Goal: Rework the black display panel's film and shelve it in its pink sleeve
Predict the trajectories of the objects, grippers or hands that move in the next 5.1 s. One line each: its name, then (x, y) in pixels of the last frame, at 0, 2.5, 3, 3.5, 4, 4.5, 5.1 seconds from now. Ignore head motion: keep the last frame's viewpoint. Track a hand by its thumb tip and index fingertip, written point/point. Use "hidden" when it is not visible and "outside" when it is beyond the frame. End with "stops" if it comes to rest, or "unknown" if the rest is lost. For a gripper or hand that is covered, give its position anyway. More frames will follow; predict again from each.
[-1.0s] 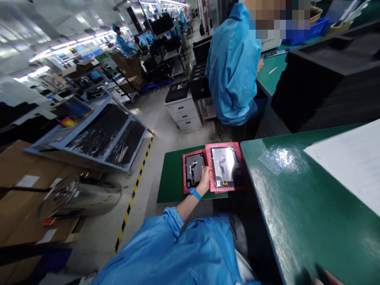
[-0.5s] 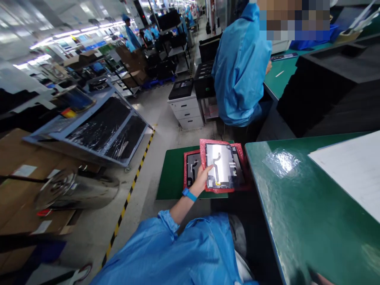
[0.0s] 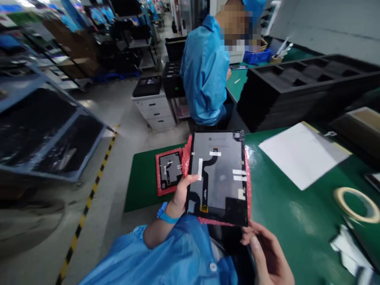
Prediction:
black display panel: (217, 176) (250, 193) (272, 248) (276, 249) (263, 216) (313, 227) (263, 207)
pink bubble-wrap sleeve: (216, 179) hidden (264, 185) (264, 185) (262, 196) (261, 206) (263, 205)
left hand: (198, 174)/(200, 178) (239, 191)/(234, 185) (252, 193)/(259, 213) (252, 200)/(257, 219) (248, 210)/(237, 215) (236, 203)/(224, 212) (238, 203)/(226, 213)

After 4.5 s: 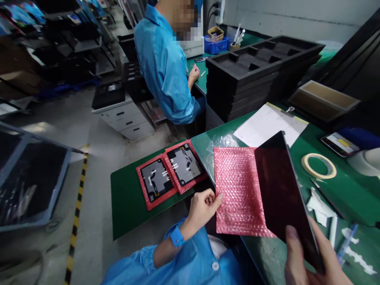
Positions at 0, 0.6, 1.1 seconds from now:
black display panel: (285, 198) (245, 191) (240, 193)
left hand: (221, 195)/(212, 206) (221, 195)/(214, 207) (222, 202)/(224, 199)
right hand: (291, 229)/(303, 212) (230, 226)/(248, 200) (247, 217)/(259, 202)

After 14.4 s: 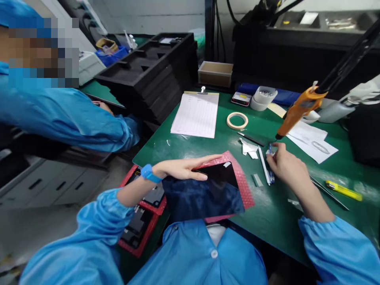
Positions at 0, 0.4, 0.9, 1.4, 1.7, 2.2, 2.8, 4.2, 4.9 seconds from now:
black display panel: (203, 192) (198, 180) (195, 181) (192, 178) stops
blue ballpoint pen: (271, 161) (273, 165) (240, 162) (226, 138) (229, 137) (226, 136) (221, 137) stops
left hand: (208, 179)/(223, 158) (206, 165)/(209, 160) (220, 163)/(217, 152) (215, 150)/(219, 146) (217, 161)/(213, 154) (219, 164)/(214, 155) stops
right hand: (267, 154)/(270, 147) (278, 153)/(272, 153) (236, 152)/(239, 164) (223, 143)/(233, 153) (221, 145)/(232, 153) (222, 148)/(231, 155) stops

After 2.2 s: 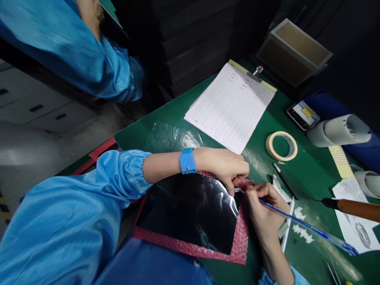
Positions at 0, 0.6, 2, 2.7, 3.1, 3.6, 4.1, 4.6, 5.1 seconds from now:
blue ballpoint pen: (299, 222) (287, 219) (283, 217) (283, 216) (286, 217) (284, 216) (282, 215) (288, 219) (262, 232)
left hand: (229, 196)/(230, 183) (230, 199)/(229, 184) (229, 199)/(229, 185) (229, 198)/(229, 185) (229, 198)/(229, 185) (228, 197)/(228, 185) (228, 197)/(229, 185) (228, 196)/(230, 185) (242, 173)/(239, 166)
right hand: (246, 183)/(255, 203) (244, 183)/(254, 202) (244, 185)/(256, 204) (245, 185)/(256, 204) (246, 185)/(257, 204) (246, 185)/(257, 204) (245, 185)/(256, 204) (262, 181)/(263, 201) (266, 208)/(264, 189)

